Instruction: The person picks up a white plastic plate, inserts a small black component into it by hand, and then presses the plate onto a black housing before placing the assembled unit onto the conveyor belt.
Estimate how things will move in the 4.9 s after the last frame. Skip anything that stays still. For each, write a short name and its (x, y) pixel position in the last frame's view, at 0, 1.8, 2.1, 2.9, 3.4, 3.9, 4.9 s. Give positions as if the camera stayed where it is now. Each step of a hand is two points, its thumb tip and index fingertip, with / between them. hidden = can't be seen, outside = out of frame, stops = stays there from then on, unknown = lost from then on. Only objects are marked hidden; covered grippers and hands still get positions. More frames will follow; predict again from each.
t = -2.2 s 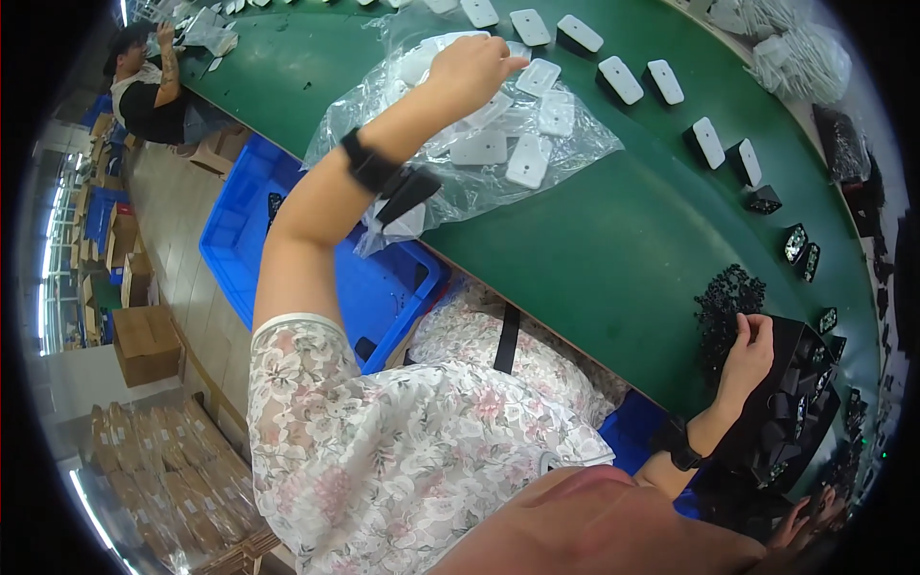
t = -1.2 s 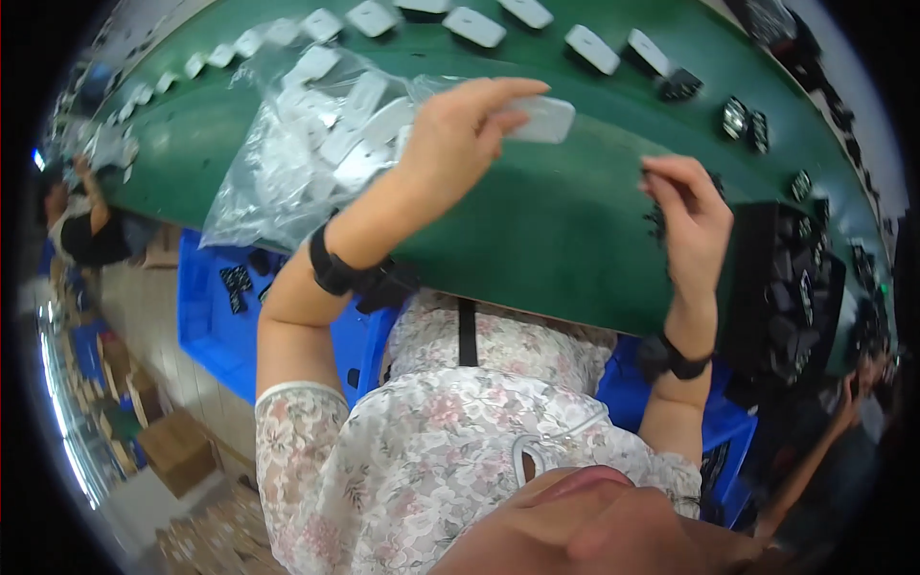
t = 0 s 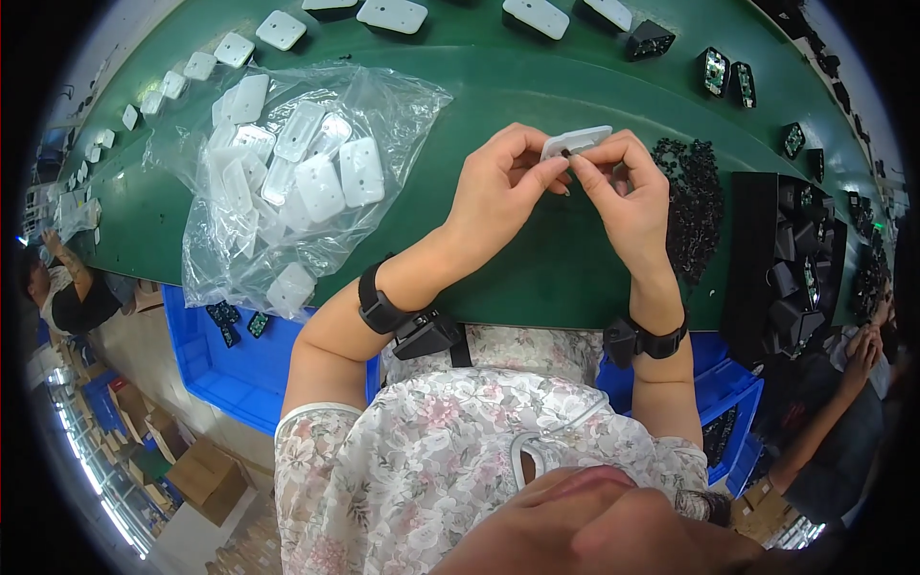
white plastic plate: (576, 141) (525, 130) (527, 151) hidden hidden (603, 60) (590, 31)
black housing: (648, 40) (607, 119) (605, 117) (514, 166) (532, 155) (586, 38) (582, 47)
small black component: (566, 152) (527, 123) (534, 144) hidden hidden hidden hidden
left hand: (558, 159)/(559, 154) (514, 156)/(499, 112) (505, 161)/(518, 108) (465, 164)/(509, 130) (499, 168)/(511, 132) (549, 149)/(528, 101) (305, 126)/(289, 113)
right hand: (577, 162)/(585, 161) (621, 133)/(631, 102) (620, 129)/(626, 95) (553, 162)/(533, 131) (557, 147)/(536, 108) (604, 64)/(600, 24) (692, 111)/(692, 99)

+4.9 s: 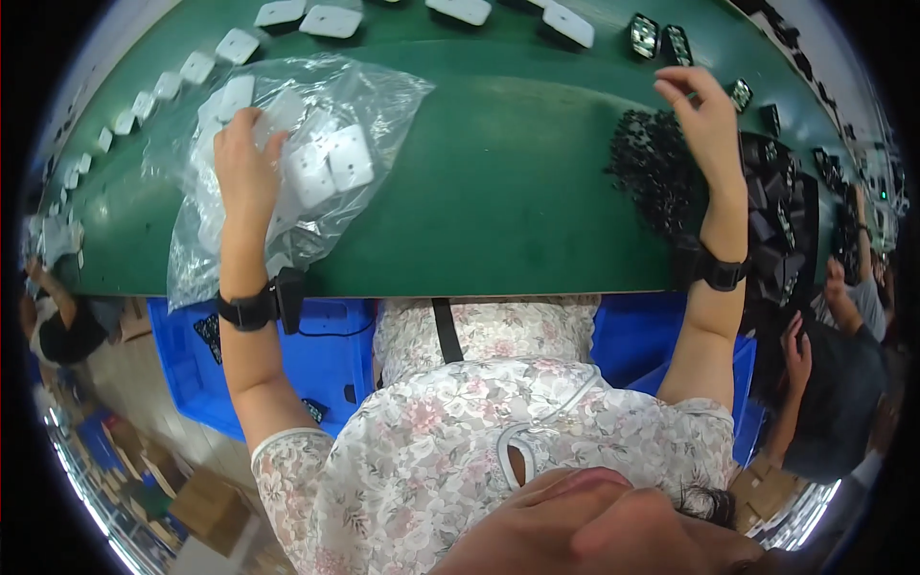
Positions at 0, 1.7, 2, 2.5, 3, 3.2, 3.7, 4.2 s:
white plastic plate: (277, 118) (544, 117) (538, 115) (541, 111) (549, 135) (548, 125) (474, 133) (509, 130)
black housing: (643, 36) (643, 36) (643, 36) (643, 36) (643, 36) (643, 36) (628, 9) (602, 77)
small black component: hidden (543, 127) (537, 121) (531, 120) (535, 124) (536, 126) (473, 124) (513, 130)
left hand: (282, 124)/(266, 112) (531, 132)/(537, 126) (528, 126)/(526, 101) (530, 125)/(530, 125) (533, 144)/(536, 136) (524, 129)/(531, 122) (470, 102)/(473, 91) (482, 144)/(508, 96)
right hand: (665, 84)/(665, 73) (560, 130)/(567, 125) (555, 126)/(564, 122) (541, 128)/(552, 124) (549, 143)/(565, 133) (550, 133)/(568, 128) (593, 14)/(626, 6) (577, 82)/(588, 54)

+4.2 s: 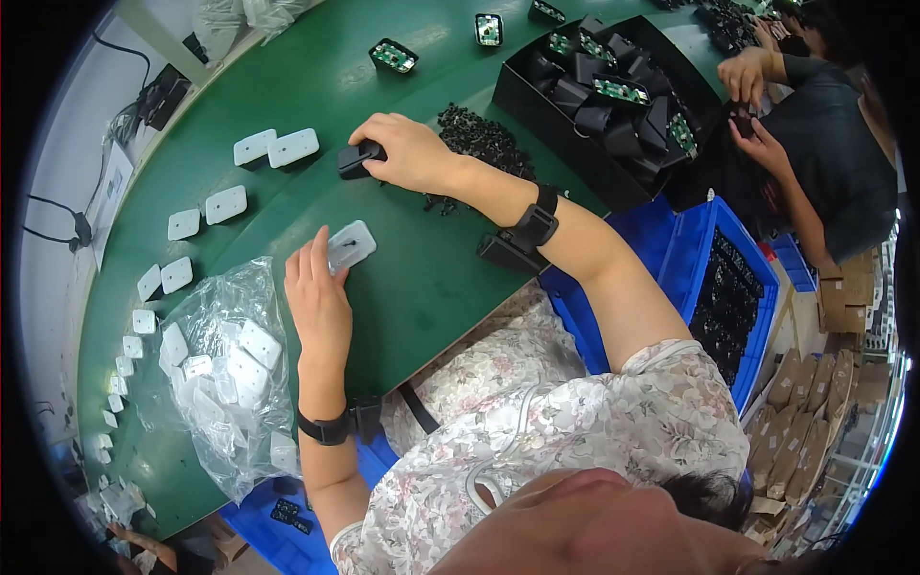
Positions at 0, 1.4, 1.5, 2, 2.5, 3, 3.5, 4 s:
white plastic plate: (348, 246) hidden hidden hidden (330, 198) (344, 109) (345, 111) (333, 116)
black housing: (359, 158) (335, 255) (336, 259) (347, 250) (326, 224) (337, 163) (347, 125) (333, 130)
white plastic plate: (174, 345) (174, 345) (174, 345) (174, 345) (174, 345) (182, 340) (186, 339) (234, 257)
left hand: (342, 269)/(324, 227) (331, 285)/(337, 239) (333, 287)/(335, 242) (352, 266)/(334, 234) (330, 216)/(335, 207) (178, 345)/(172, 336) (195, 350)/(179, 333) (210, 283)/(213, 275)
right hand: (368, 164)/(358, 137) (377, 245)/(348, 235) (373, 244)/(345, 232) (369, 225)/(340, 215) (342, 202)/(330, 164) (346, 98)/(341, 87) (354, 101)/(355, 95) (385, 171)/(389, 159)

